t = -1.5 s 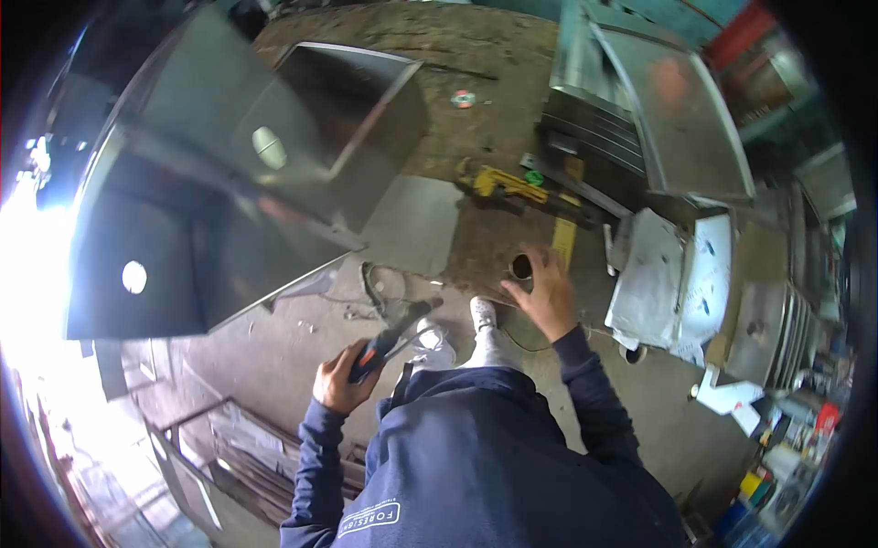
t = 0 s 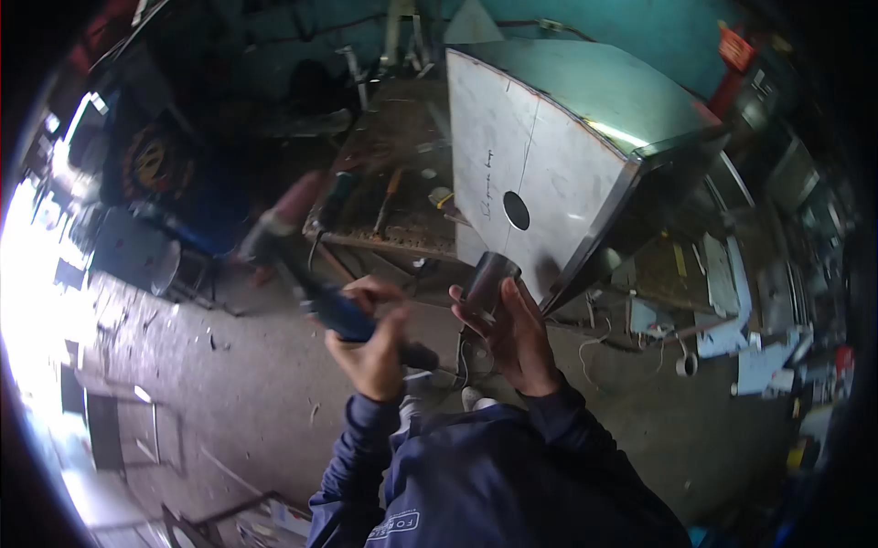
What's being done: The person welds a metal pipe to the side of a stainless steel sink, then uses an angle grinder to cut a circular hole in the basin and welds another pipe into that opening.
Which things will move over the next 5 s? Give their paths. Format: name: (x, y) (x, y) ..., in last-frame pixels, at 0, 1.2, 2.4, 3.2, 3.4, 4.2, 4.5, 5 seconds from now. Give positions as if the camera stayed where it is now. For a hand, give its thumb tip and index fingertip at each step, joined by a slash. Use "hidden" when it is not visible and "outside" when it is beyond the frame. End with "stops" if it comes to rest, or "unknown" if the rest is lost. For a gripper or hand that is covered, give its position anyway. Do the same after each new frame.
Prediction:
TIG welding torch with blue handle: (327, 301) (332, 221) (329, 222) (326, 204) (320, 197) (402, 209) (399, 207) (391, 202)
short stainless steel pipe: (490, 285) (504, 226) (503, 226) (501, 225) stops
left hand: (394, 296)/(366, 292) (368, 229)/(361, 238) (352, 224)/(358, 231) (329, 219)/(319, 195) (319, 225)/(288, 185) (394, 231)/(383, 174) (393, 229)/(381, 172) (386, 223)/(371, 167)
right hand: (511, 276)/(490, 266) (532, 227)/(501, 209) (532, 227)/(505, 209) (531, 226)/(503, 207) (529, 222)/(498, 206) stops

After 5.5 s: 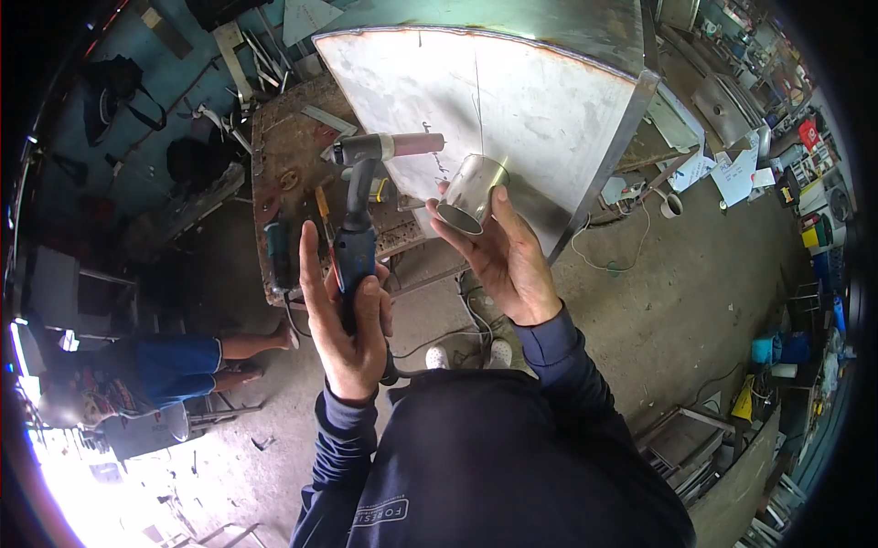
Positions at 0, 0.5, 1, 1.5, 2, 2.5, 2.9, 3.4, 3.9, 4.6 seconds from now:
TIG welding torch with blue handle: (355, 247) (394, 242) (396, 243) (399, 247) (393, 248) (312, 271) (322, 292) (318, 297) (301, 298) (447, 467)
left hand: (364, 276)/(303, 223) (385, 274)/(337, 214) (390, 275)/(345, 214) (399, 274)/(340, 215) (397, 278)/(314, 230) (326, 287)/(264, 261) (326, 302)/(299, 284) (318, 304)/(301, 289) (309, 303)/(275, 294) (471, 462)/(413, 493)
right hand: (509, 179)/(460, 179) (507, 180)/(461, 177) (505, 180)/(461, 174) (504, 183)/(460, 173) (506, 178)/(462, 177) (513, 224)/(489, 226) (677, 230)/(610, 165) (640, 201)/(614, 168) (568, 245)/(575, 215) (520, 231)/(517, 224)

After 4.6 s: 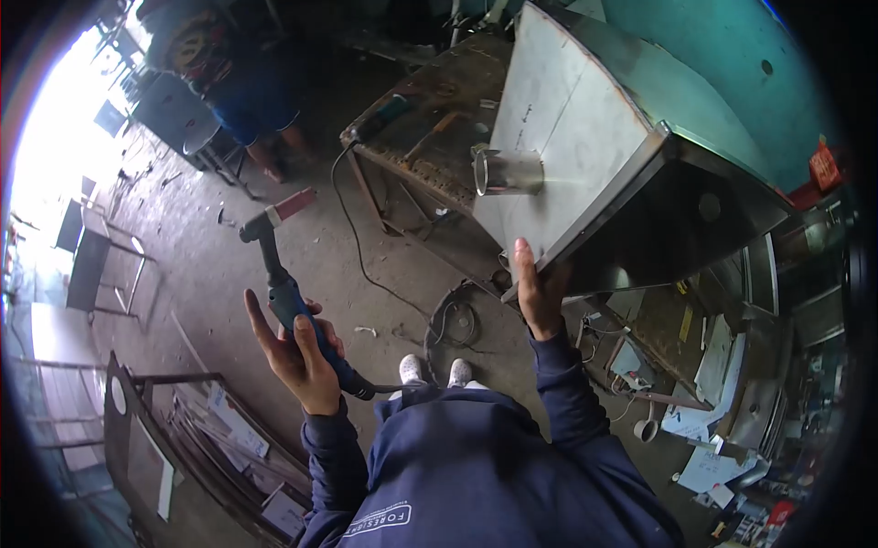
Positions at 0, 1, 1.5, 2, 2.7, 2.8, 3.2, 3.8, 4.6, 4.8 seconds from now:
TIG welding torch with blue handle: (285, 299) (257, 286) (359, 314) (498, 333) (399, 364) (371, 365) (381, 347) (393, 361) (473, 289) (486, 292)
short thin filler rod: hidden hidden hidden hidden hidden hidden hidden hidden (535, 271) (507, 228)
left hand: (299, 313)/(249, 287) (265, 299)/(227, 275) (394, 303)/(388, 300) (535, 300)/(517, 310) (420, 336)/(413, 334) (396, 340)/(383, 342) (418, 330)/(366, 325) (414, 360)/(357, 364) (471, 299)/(458, 273) (483, 304)/(476, 276)
right hand: (516, 239)/(521, 237) (526, 246)/(536, 239) (727, 278)/(749, 271) (695, 255)/(705, 237) (714, 262)/(710, 259) (697, 269)/(697, 267) (664, 298)/(664, 298) (681, 292)/(683, 291) (572, 309)/(543, 287) (552, 253)/(513, 244)

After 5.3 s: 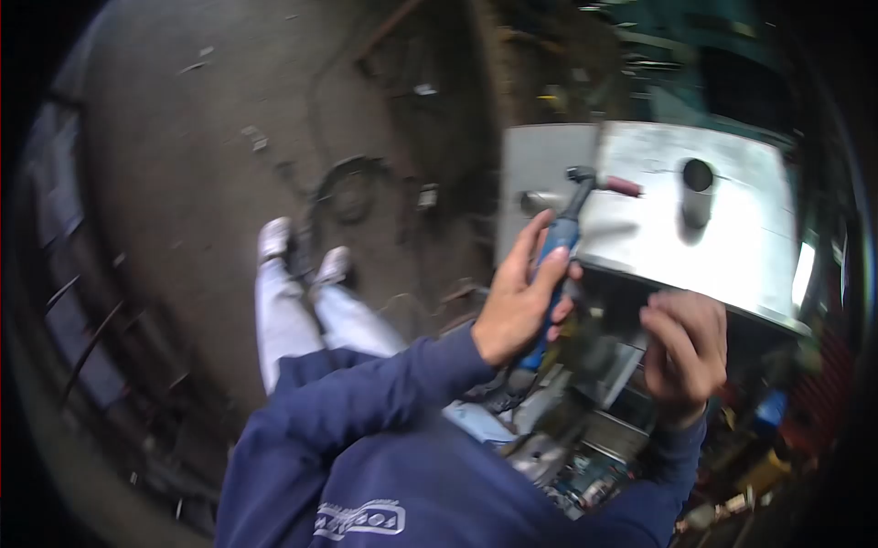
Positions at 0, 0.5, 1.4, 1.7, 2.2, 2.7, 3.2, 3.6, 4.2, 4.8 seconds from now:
TIG welding torch with blue handle: (560, 238) (220, 351) (245, 345) (279, 364) (292, 363) (287, 352) (227, 312) (204, 241) (551, 242) (461, 213)
left hand: (565, 250)/(554, 213) (197, 330)/(203, 331) (246, 330)/(233, 348) (274, 350)/(273, 372) (286, 350)/(289, 374) (283, 341)/(282, 364) (232, 309)/(231, 312) (213, 242)/(188, 225) (553, 253)/(534, 202) (462, 212)/(438, 172)
right hand: (647, 326)/(644, 312) (416, 315)/(411, 314) (238, 218)/(237, 215) (200, 237)/(194, 243) (192, 236)/(192, 237) (194, 240)/(186, 242) (267, 228)/(258, 222) (398, 217)/(397, 211) (733, 357)/(751, 326) (721, 299)/(728, 292)

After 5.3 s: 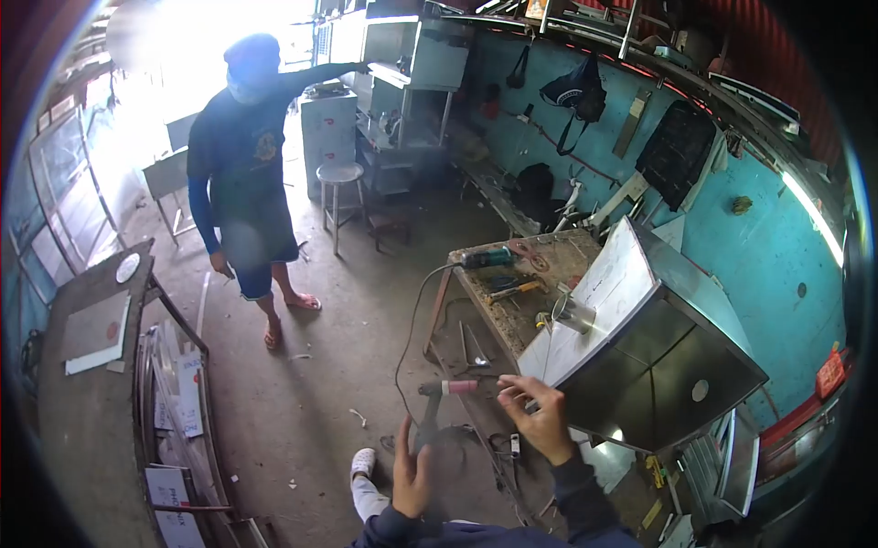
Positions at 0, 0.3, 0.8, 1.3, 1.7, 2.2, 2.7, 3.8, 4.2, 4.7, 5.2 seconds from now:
TIG welding torch with blue handle: (424, 436) (445, 454) (476, 457) (471, 459) (465, 461) (474, 464) (480, 469) (516, 407) (535, 388) stops
long thin filler rod: hidden hidden hidden hidden hidden hidden hidden (642, 403) (592, 366) (560, 346) (565, 337)
left hand: (428, 445)/(406, 414) (445, 468)/(426, 433) (475, 474)/(456, 435) (471, 473)/(454, 433) (465, 472)/(449, 432) (473, 476)/(456, 438) (480, 479)/(462, 438) (516, 412)/(503, 389) (533, 385)/(529, 376) stops
right hand: (503, 393)/(504, 375) (505, 419)/(504, 406) (541, 429)/(542, 425) (538, 428)/(538, 424) (532, 425)/(531, 423) (540, 433)/(538, 430) (546, 439)/(543, 437) (637, 408)/(619, 390) (585, 352)/(569, 344) (577, 360)/(549, 348) (582, 349)/(567, 337)

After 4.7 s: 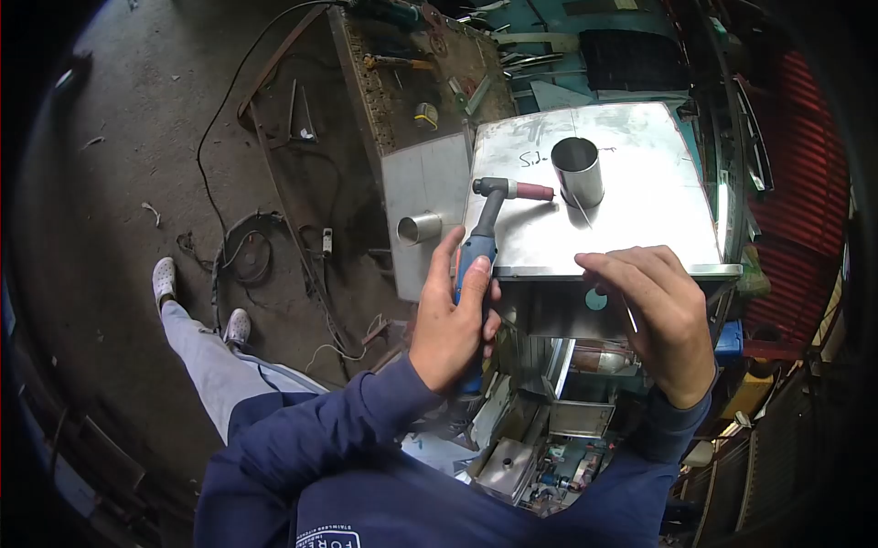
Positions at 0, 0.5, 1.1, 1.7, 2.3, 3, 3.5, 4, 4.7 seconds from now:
TIG welding torch with blue handle: (477, 255) (477, 254) (483, 255) (484, 255) (484, 257) (484, 260) (484, 262) (483, 263) (386, 243)
long thin filler rod: (604, 253) (577, 215) (563, 217) (564, 219) (565, 220) (564, 221) (564, 222) (584, 252) hidden
left hand: (485, 259)/(464, 229) (486, 259)/(467, 231) (490, 261)/(474, 235) (493, 262)/(476, 234) (493, 264)/(466, 232) (492, 268)/(463, 232) (495, 273)/(470, 237) (495, 271)/(462, 236) (385, 259)/(372, 215)
right hand: (616, 288)/(593, 250) (600, 253)/(588, 223) (560, 263)/(567, 227) (559, 266)/(568, 231) (560, 263)/(569, 229) (557, 265)/(568, 230) (556, 268)/(567, 232) (589, 305)/(591, 262) (742, 335)/(741, 308)

